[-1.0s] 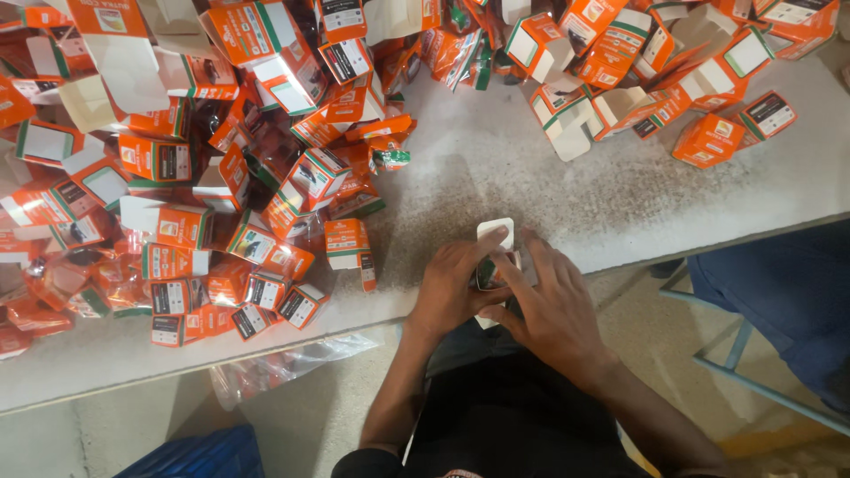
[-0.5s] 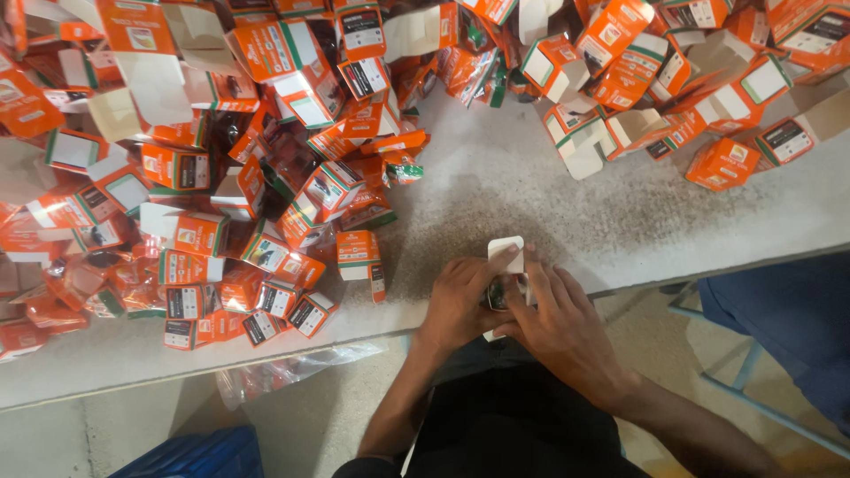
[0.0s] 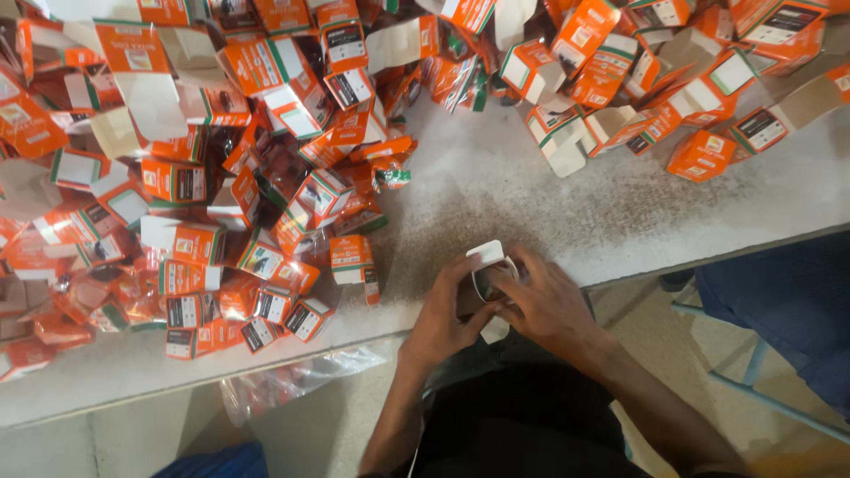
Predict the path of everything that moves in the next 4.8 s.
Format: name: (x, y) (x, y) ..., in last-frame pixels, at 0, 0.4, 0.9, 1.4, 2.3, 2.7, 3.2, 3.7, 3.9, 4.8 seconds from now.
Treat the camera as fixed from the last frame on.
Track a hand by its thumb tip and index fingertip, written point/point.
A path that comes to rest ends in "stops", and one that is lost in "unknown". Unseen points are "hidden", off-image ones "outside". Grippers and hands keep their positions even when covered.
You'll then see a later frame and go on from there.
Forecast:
small orange carton: (493, 280) (489, 268) (490, 266) (492, 269) (491, 265) (644, 162) stops
small orange carton: (352, 259) (352, 259) (352, 259) (352, 259) (352, 259) (352, 259) (432, 295) (473, 288) (473, 272) (475, 278)
orange and green plastic packet: (386, 150) (386, 150) (386, 150) (386, 150) (386, 150) (386, 150) (410, 134) (611, 270) (570, 266) (491, 281)
left hand: (498, 309)/(475, 260) (487, 295)/(481, 265) (480, 291)/(487, 271) (487, 296)/(486, 283) (477, 302)/(485, 287) (359, 298)/(380, 267) (439, 286)/(415, 301) (493, 297)/(474, 257) (501, 295)/(479, 242) (498, 307)/(475, 230)
right hand: (494, 311)/(494, 272) (492, 292)/(510, 254) (502, 287)/(506, 279) (507, 292)/(503, 270) (498, 290)/(502, 278) (553, 227)/(562, 208) (413, 147)/(424, 128) (657, 257)/(650, 253) (615, 263)/(580, 245) (480, 319)/(472, 275)

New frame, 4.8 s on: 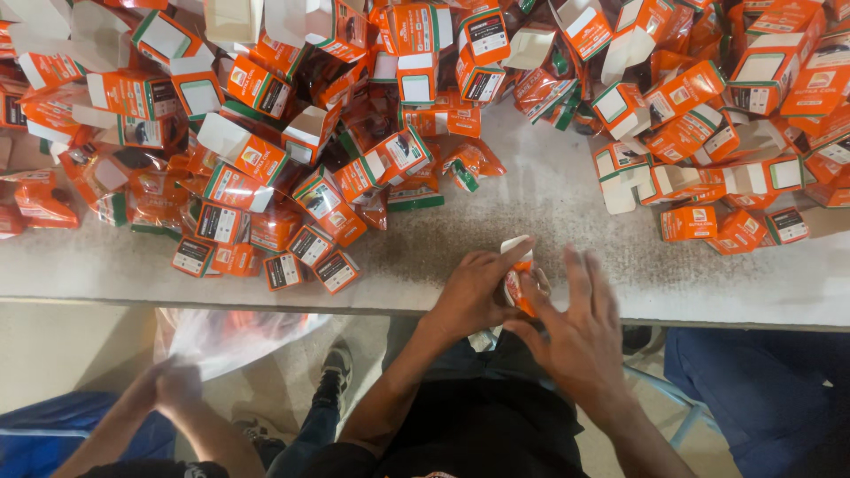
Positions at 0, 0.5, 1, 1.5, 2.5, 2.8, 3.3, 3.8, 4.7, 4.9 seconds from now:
left hand: (525, 315)/(532, 238) (527, 319)/(536, 247) (523, 320)/(531, 245) (521, 313)/(521, 259) (518, 278)/(515, 258) (506, 299)/(515, 255) (499, 294)/(504, 284) (507, 301)/(505, 287) (509, 295)/(506, 287) (493, 280)/(513, 266)
right hand: (517, 320)/(525, 276) (521, 298)/(526, 282) (517, 325)/(518, 283) (510, 321)/(524, 276) (518, 298)/(532, 268) (515, 300)/(521, 267) (515, 297)/(522, 284) (526, 293)/(526, 279) (521, 301)/(523, 292) (521, 302)/(525, 292)

